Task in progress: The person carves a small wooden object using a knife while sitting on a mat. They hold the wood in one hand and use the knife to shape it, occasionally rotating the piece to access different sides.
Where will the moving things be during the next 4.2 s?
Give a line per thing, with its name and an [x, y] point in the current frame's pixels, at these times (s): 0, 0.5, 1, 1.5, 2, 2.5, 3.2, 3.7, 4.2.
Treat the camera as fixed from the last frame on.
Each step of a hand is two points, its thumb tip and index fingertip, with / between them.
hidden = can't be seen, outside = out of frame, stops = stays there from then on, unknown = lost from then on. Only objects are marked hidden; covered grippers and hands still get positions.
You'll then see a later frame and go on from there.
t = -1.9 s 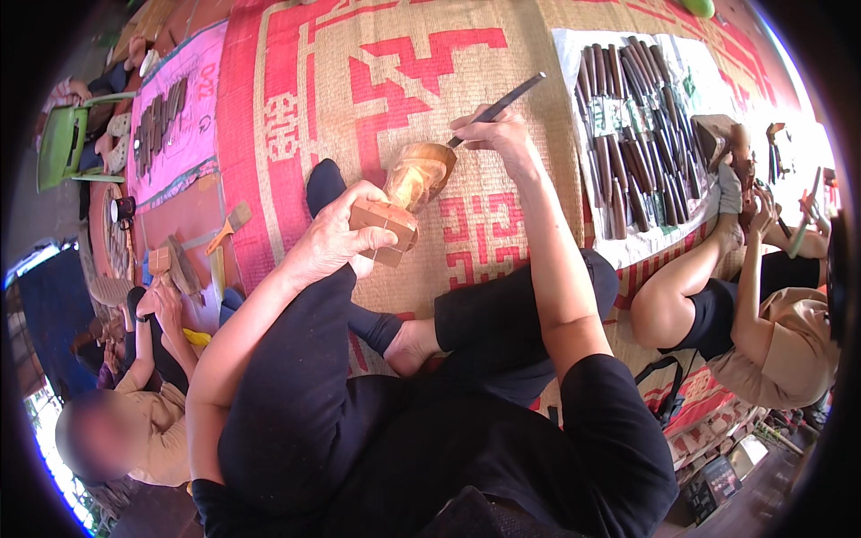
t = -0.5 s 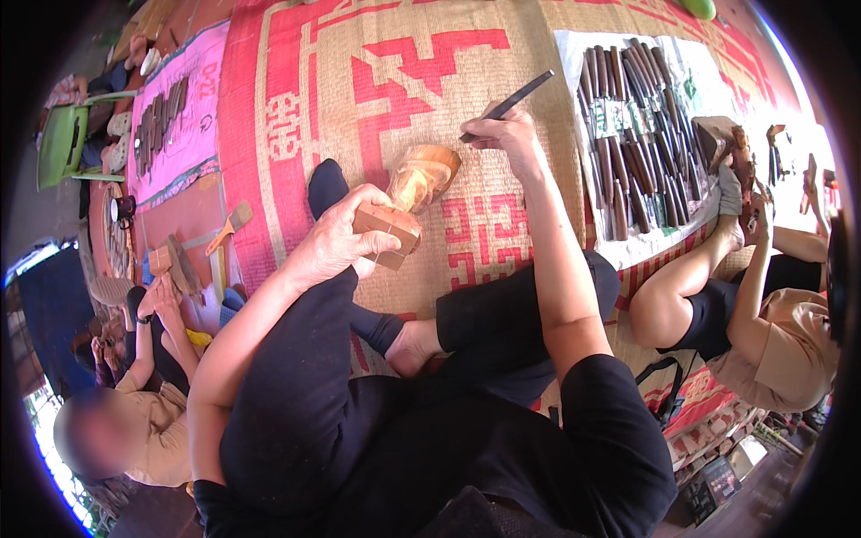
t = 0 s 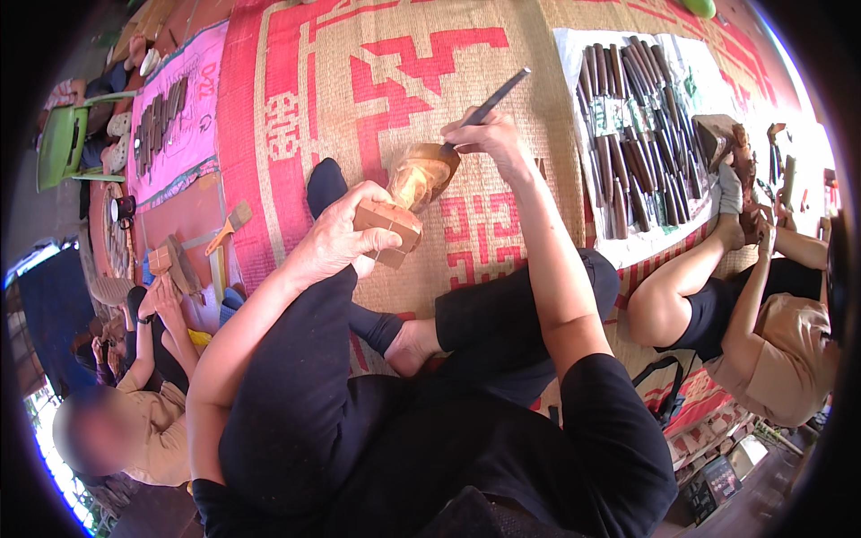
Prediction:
dark flat carving knife: [488, 106] [482, 108] [498, 104] [506, 103] [488, 107] [507, 101] [485, 109] [501, 105] [492, 111]
left hand: [402, 240]/[391, 209] [405, 242]/[395, 210] [401, 240]/[393, 207] [402, 245]/[393, 214] [406, 245]/[398, 217] [407, 254]/[399, 227] [407, 252]/[401, 227] [406, 255]/[399, 228] [401, 277]/[400, 237]
right hand: [455, 131]/[457, 132] [452, 135]/[456, 135] [465, 126]/[467, 127] [473, 120]/[477, 123] [458, 130]/[462, 130] [473, 122]/[479, 124] [456, 138]/[460, 138] [471, 130]/[476, 127] [465, 135]/[472, 133]

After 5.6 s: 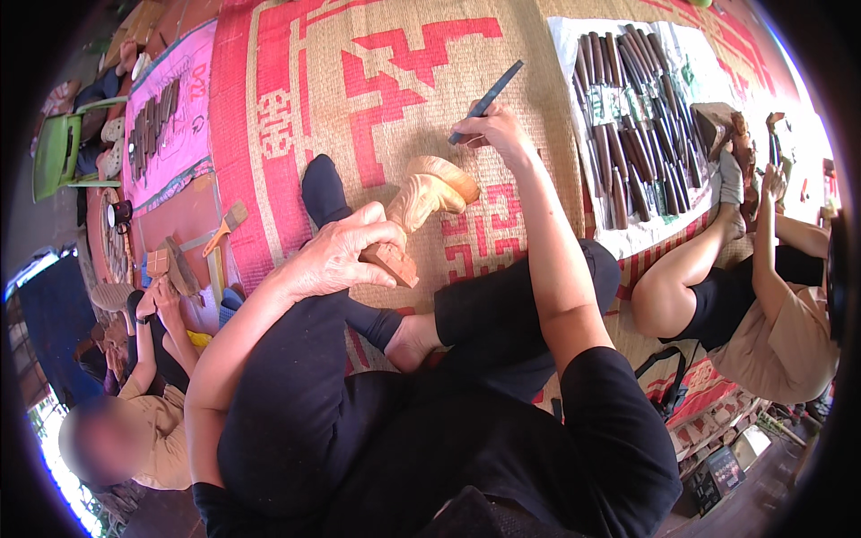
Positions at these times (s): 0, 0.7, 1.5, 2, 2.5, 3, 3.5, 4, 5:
carved wooden figurine: [413, 214] [401, 199] [403, 202] [404, 201] [413, 208] [418, 218] [418, 218] [410, 202] [398, 190]
dark flat carving knife: [487, 101] [467, 110] [444, 110] [448, 113] [429, 127] [433, 150] [433, 152] [496, 73] [475, 105]
left hand: [390, 284]/[397, 246] [389, 248]/[387, 221] [392, 260]/[394, 231] [391, 253]/[392, 226] [399, 273]/[402, 239] [399, 287]/[407, 254] [400, 285]/[407, 254] [397, 260]/[397, 229] [389, 227]/[384, 201]
right hand: [457, 124]/[464, 124] [454, 147]/[453, 144] [430, 153]/[440, 149] [447, 161]/[448, 150] [432, 159]/[437, 155] [434, 166]/[448, 164] [445, 167]/[447, 163] [492, 84]/[491, 83] [449, 129]/[448, 129]

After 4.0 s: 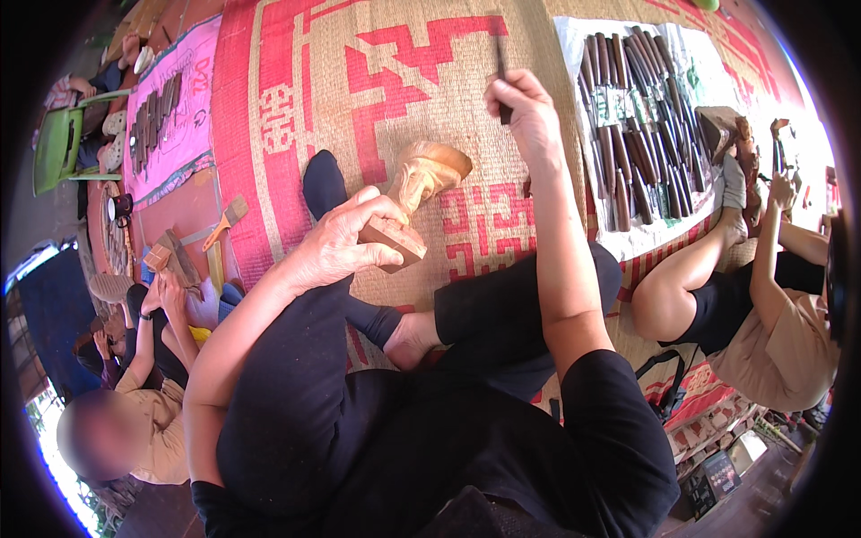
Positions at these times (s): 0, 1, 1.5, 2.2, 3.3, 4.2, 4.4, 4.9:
carved wooden figurine: [412, 199] [401, 187] stops
dark flat carving knife: [502, 71] [480, 103] [465, 97] [471, 105] [481, 98] [468, 102] [500, 91] [473, 97]
left hand: [398, 257]/[398, 227] [390, 224]/[385, 198] [391, 225]/[385, 200] [386, 217]/[377, 192] [385, 221]/[377, 195] [386, 220]/[378, 195] [388, 224]/[382, 196] [385, 227]/[378, 202]
right hand: [497, 82]/[496, 81] [452, 126]/[451, 126] [449, 131]/[445, 123] [441, 133]/[442, 131] [450, 118]/[446, 115] [441, 125]/[439, 124] [465, 111]/[461, 111] [444, 123]/[442, 122]

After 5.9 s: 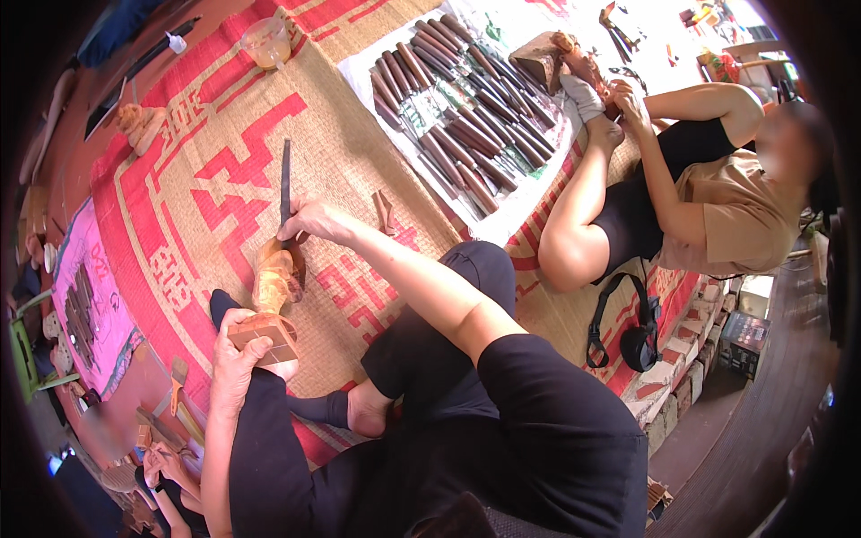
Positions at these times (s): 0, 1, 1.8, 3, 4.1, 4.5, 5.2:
dark flat carving knife: [285, 194] [295, 175] [283, 198] [282, 191] [293, 177] [301, 168] [282, 194]
right hand: [283, 233]/[285, 229] [289, 221]/[294, 218] [281, 236]/[284, 234] [282, 234]/[284, 229] [284, 220]/[289, 219] [287, 214]/[293, 214] [281, 231]/[287, 228]

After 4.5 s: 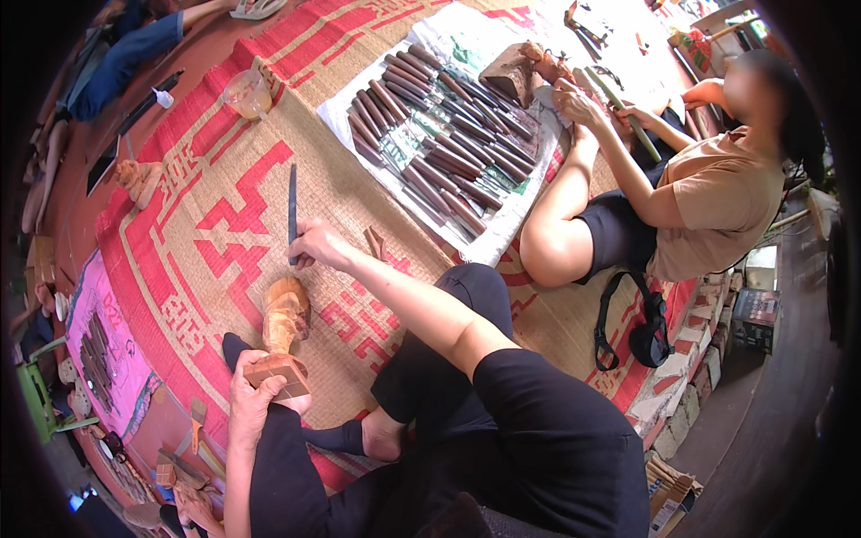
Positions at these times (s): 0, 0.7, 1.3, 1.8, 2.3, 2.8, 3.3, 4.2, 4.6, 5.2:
dark flat carving knife: [292, 214] [278, 240] [288, 217] [279, 227] [284, 218] [279, 223] [269, 237] [272, 236] stops
right hand: [285, 258]/[290, 258] [281, 275]/[286, 272] [283, 260]/[289, 260] [280, 269]/[287, 266] [282, 261]/[288, 260] [282, 266]/[286, 264] [279, 278]/[286, 274] stops

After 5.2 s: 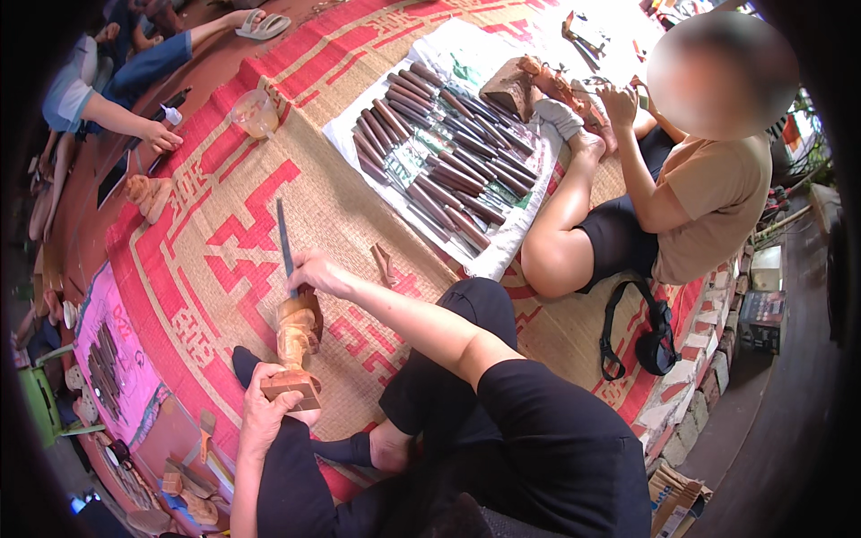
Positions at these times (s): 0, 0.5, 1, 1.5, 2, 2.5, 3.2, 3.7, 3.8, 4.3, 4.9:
dark flat carving knife: [285, 247] [290, 233] [276, 249] [280, 257] [281, 263] [291, 258] [299, 251] [298, 250] [299, 250] [313, 230] [296, 254]
left hand: [304, 394]/[286, 376] [307, 396]/[289, 375] [307, 397]/[291, 378] [308, 392]/[295, 368] [316, 394]/[302, 376] stops
right hand: [289, 288]/[294, 285] [290, 277]/[296, 277] [286, 289]/[293, 287] [291, 293]/[296, 290] [296, 298]/[304, 290] [308, 302]/[302, 294] [305, 295]/[306, 290] [303, 295]/[304, 291] [303, 293]/[304, 289] [304, 268]/[306, 267] [298, 286]/[301, 283]

